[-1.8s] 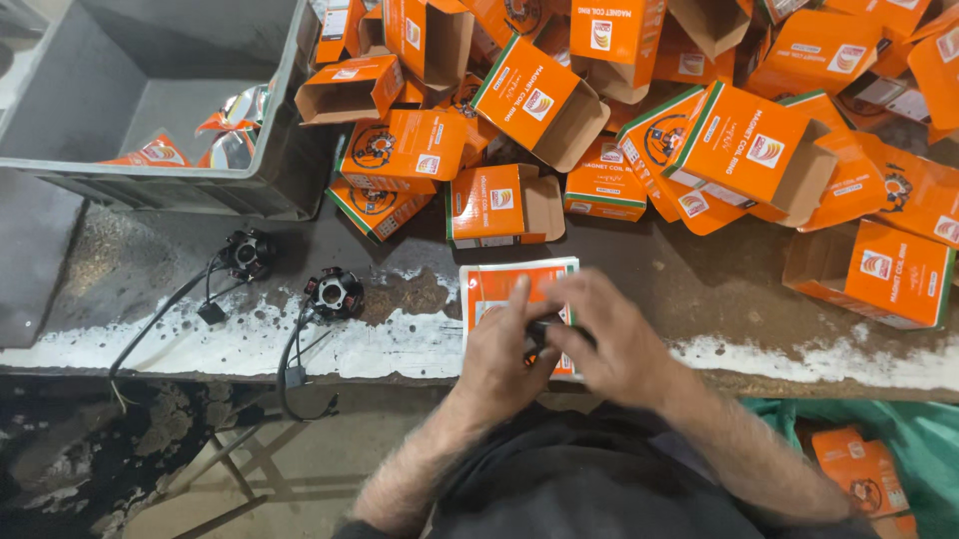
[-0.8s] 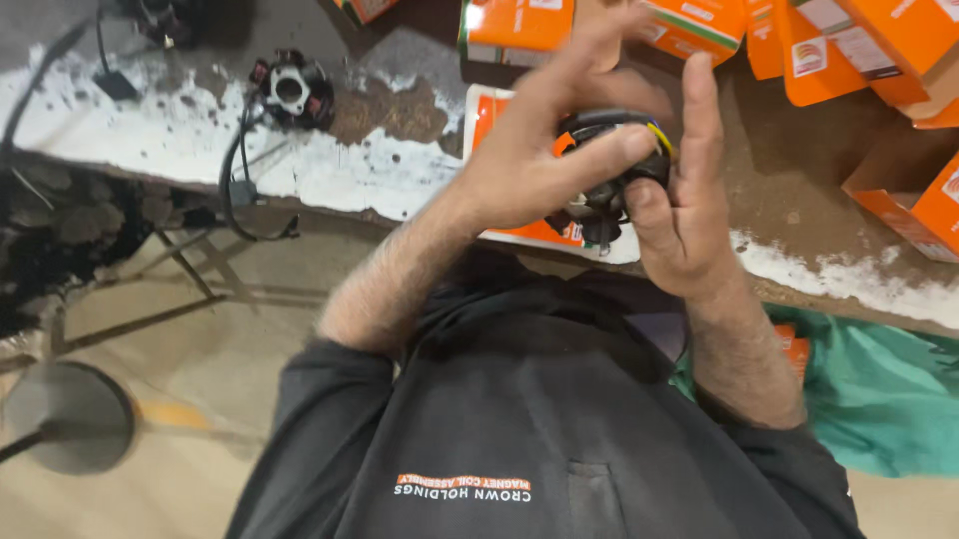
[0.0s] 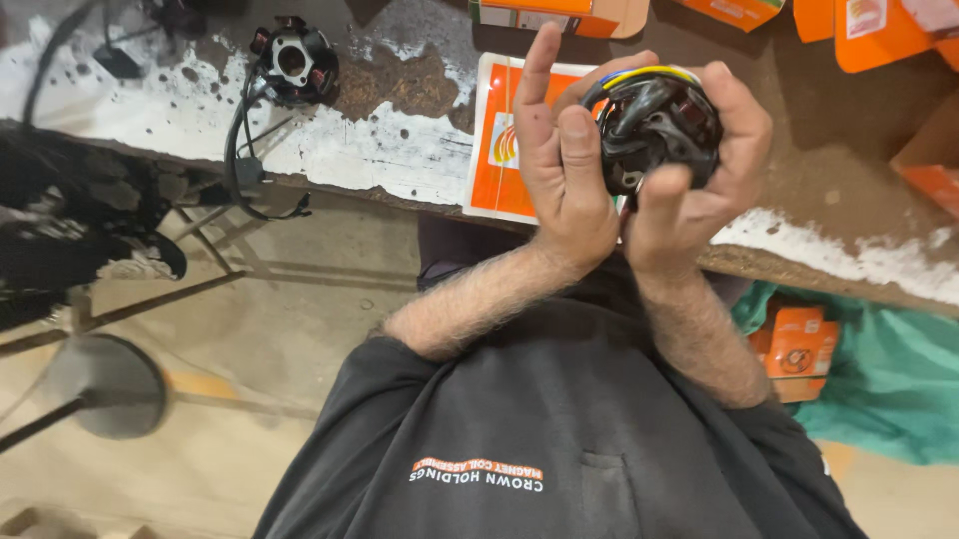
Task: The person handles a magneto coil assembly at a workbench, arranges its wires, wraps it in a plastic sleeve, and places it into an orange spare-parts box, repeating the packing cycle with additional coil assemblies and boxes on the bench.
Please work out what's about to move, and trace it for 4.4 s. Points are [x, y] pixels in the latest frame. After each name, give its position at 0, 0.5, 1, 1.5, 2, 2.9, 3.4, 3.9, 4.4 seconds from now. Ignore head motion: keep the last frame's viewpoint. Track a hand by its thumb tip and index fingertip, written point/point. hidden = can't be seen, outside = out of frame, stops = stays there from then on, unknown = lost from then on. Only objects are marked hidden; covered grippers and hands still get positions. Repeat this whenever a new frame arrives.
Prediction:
black magneto coil with wires: [656, 132] [722, 156] [707, 153] [706, 153] [665, 153] [630, 133] [612, 110] [636, 123] [669, 197]
orange plastic spare-parts pouch: [512, 147] [575, 123] [545, 109] [548, 114] [561, 119] [569, 143] [560, 153] [548, 122] [579, 189]
left hand: [575, 120]/[554, 53] [616, 245]/[628, 169] [504, 165]/[514, 152] [532, 134]/[546, 154] [609, 156]/[586, 160] [585, 101]/[586, 75] [596, 75]/[595, 79] [585, 266]/[593, 243] [602, 151]/[609, 128]
right hand: [670, 185]/[716, 82] [772, 128]/[763, 107] [745, 139]/[743, 120] [749, 139]/[745, 119] [702, 139]/[714, 98] [619, 131]/[675, 40] [597, 144]/outside [610, 163]/[661, 87] [649, 219]/[690, 152]

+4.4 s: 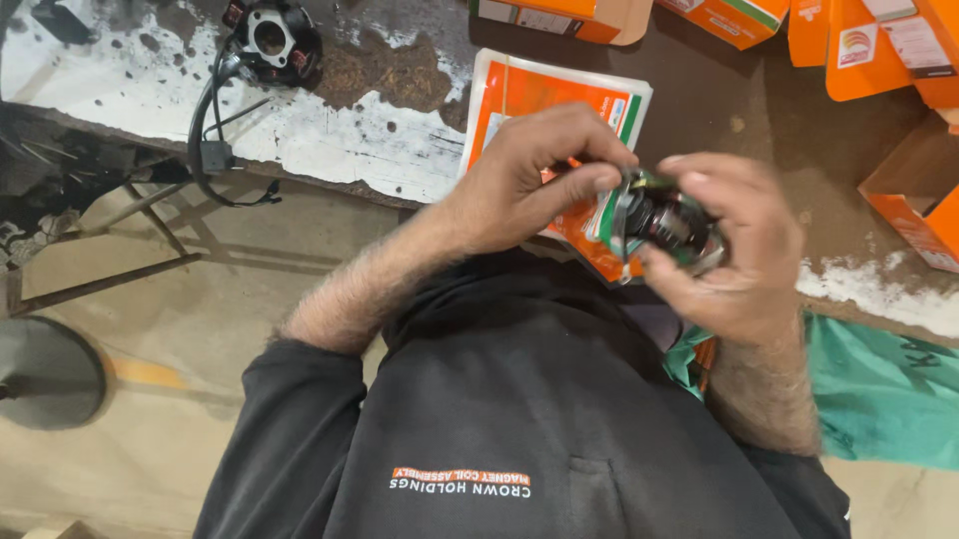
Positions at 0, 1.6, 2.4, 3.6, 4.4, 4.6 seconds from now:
black magneto coil with wires: [271, 39] [271, 39] [330, 68] [448, 140] [450, 104] [460, 76]
left hand: [607, 174]/[616, 151] [203, 31]/[192, 18] [331, 158]/[347, 120] [423, 191]/[419, 127] [418, 142]/[416, 72] [392, 116]/[421, 48]
right hand: [646, 243]/[695, 184] [731, 179]/[746, 151] [394, 140]/[395, 121] [473, 175]/[479, 172] [485, 173]/[482, 124] [474, 219]/[471, 119]

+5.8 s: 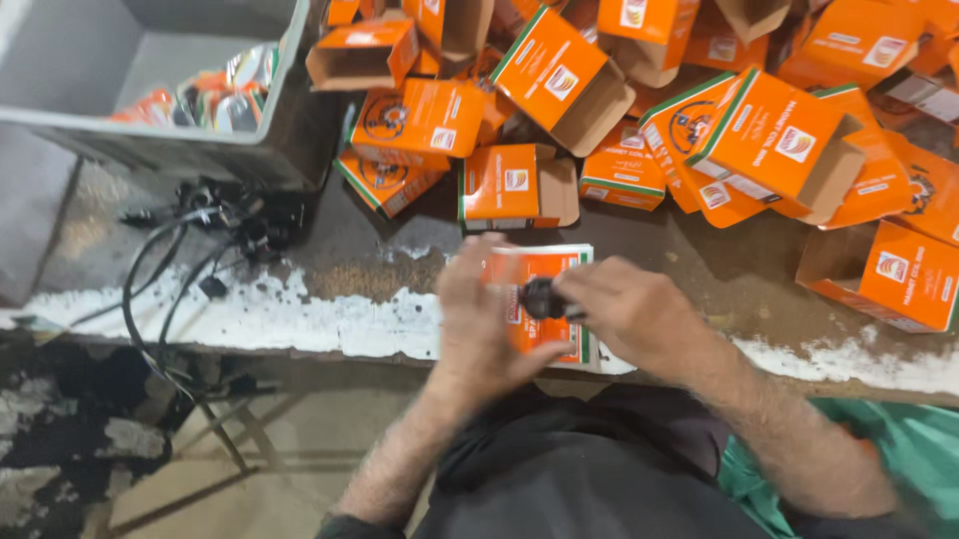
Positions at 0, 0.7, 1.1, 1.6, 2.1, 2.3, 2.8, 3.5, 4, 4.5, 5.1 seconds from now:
black magneto coil with wires: [539, 298] [538, 311] [549, 279] [568, 286] [609, 283] [671, 298] [675, 301] [683, 296] [624, 303] [603, 312] [581, 318]
orange plastic spare-parts pouch: [539, 277] [539, 277] [539, 277] [539, 277] [539, 277] [536, 304] [506, 303] [505, 302] [543, 297] [538, 295] [544, 327]
left hand: [554, 344]/[510, 261] [565, 314]/[510, 224] [532, 266]/[475, 211] [555, 254]/[552, 213] [596, 296]/[568, 244] [606, 376]/[600, 314] [508, 334]/[508, 326] [489, 304]/[513, 313] [587, 317]/[572, 319] [587, 323]/[572, 316] [582, 267]/[573, 268]
right hand: [584, 326]/[565, 289] [575, 285]/[546, 228] [563, 304]/[599, 227] [584, 297]/[614, 212] [647, 281]/[650, 251] [694, 282]/[694, 264] [696, 292]/[699, 274] [708, 284]/[708, 265] [644, 297]/[654, 263] [599, 288]/[602, 240] [574, 296]/[608, 221]

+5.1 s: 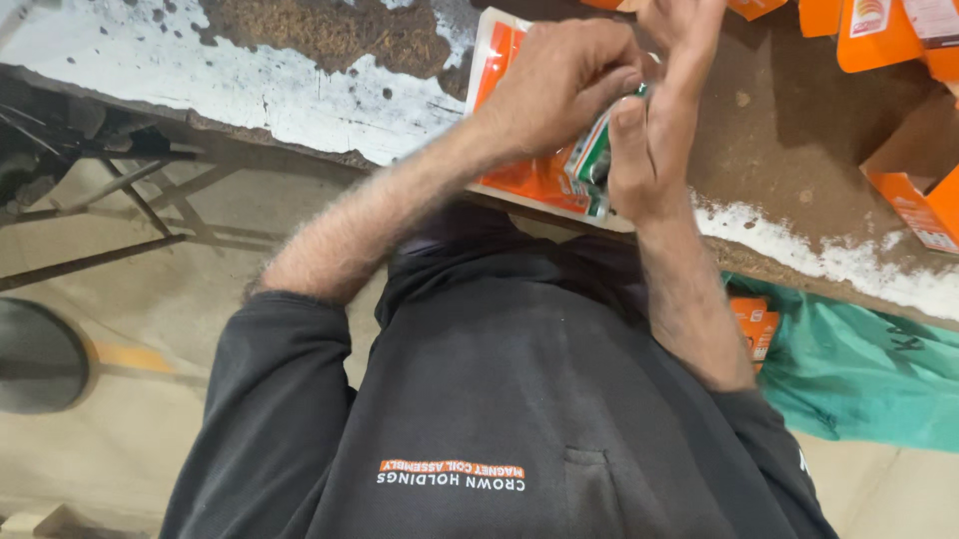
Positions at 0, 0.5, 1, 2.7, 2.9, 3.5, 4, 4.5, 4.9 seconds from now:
black magneto coil with wires: [611, 150] [656, 113] [707, 187] hidden hidden hidden hidden hidden hidden
orange plastic spare-parts pouch: [547, 150] [554, 76] [626, 154] hidden hidden hidden hidden hidden hidden
black magneto coil with wires: outside outside outside outside outside outside [263, 37] [210, 123] [184, 243]
left hand: [629, 73]/[615, 72] [572, 266]/[568, 251] [604, 193]/[618, 129] unknown
right hand: [619, 114]/outside [609, 128]/[678, 48] [681, 220]/[765, 135] [722, 173]/[741, 148] [719, 178]/[742, 151] [635, 156]/[647, 112] [423, 73]/[424, 32] [333, 38]/outside [427, 128]/[475, 50]

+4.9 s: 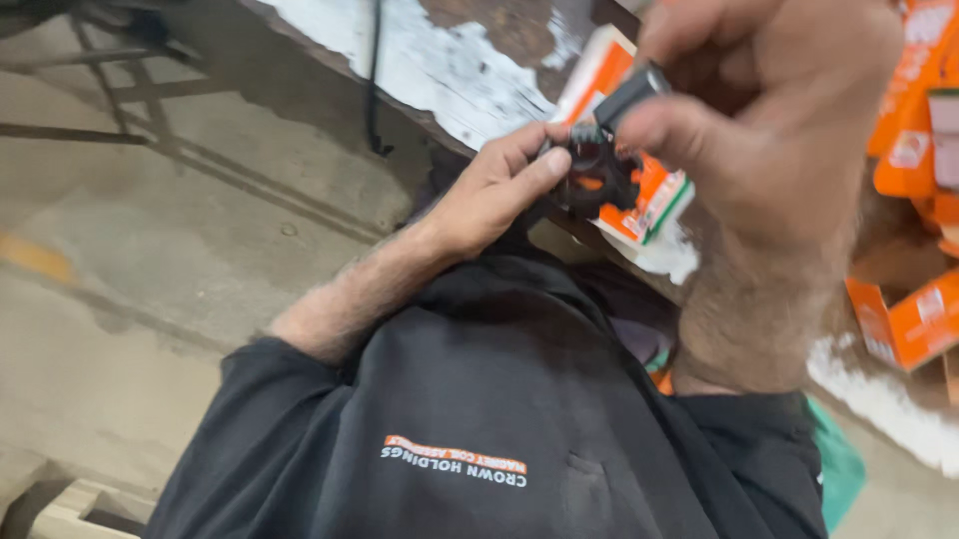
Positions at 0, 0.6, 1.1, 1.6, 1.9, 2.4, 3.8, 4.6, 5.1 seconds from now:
black magneto coil with wires: [590, 168] [613, 153] [625, 152] [621, 93] [646, 50] [638, 154] [662, 185] [722, 180] [794, 171]
left hand: [563, 154]/[590, 127] [575, 164]/[599, 146] [571, 154]/[603, 146] [552, 83]/[587, 61] [611, 63]/[599, 26] [600, 111]/[613, 105] [641, 195]/[712, 90] [791, 141]/[811, 50] [727, 103]/[723, 42]
right hand: [637, 130]/[670, 75] [674, 191]/[702, 185] [624, 191]/[637, 175] [594, 217]/[617, 133] [610, 245]/[641, 206] [644, 182]/[665, 132] [711, 160]/[756, 59] [677, 197]/[781, 118] [719, 249]/[824, 163]

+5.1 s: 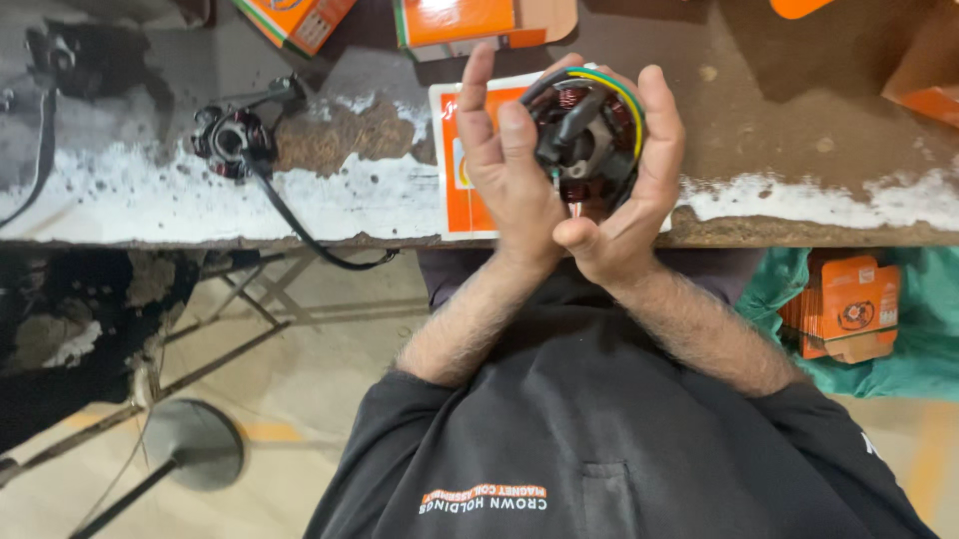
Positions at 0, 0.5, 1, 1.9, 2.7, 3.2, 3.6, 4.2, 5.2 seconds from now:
black magneto coil with wires: [581, 138] [612, 143] [696, 139] [700, 132] [602, 150] [570, 159] [548, 137] [676, 130] [591, 182]
orange plastic spare-parts pouch: [487, 162] [487, 162] [530, 135] [498, 141] [505, 145] [502, 174] [508, 158] [585, 143] [556, 200]
left hand: [510, 113]/[492, 61] [574, 174]/[546, 102] [542, 196]/[534, 179] [554, 170]/[537, 186] [574, 187]/[550, 191] [558, 96]/[548, 89] [526, 70]/[527, 70] [566, 283]/[570, 250] [498, 179]/[509, 173]
right hand: [572, 236]/[655, 80] [636, 142]/[658, 82] [700, 132]/[729, 95] [712, 118]/[738, 71] [587, 134]/[592, 66] [564, 156]/[610, 27] [514, 189]/[559, 39] [643, 179]/[714, 83] [664, 198]/[669, 185]

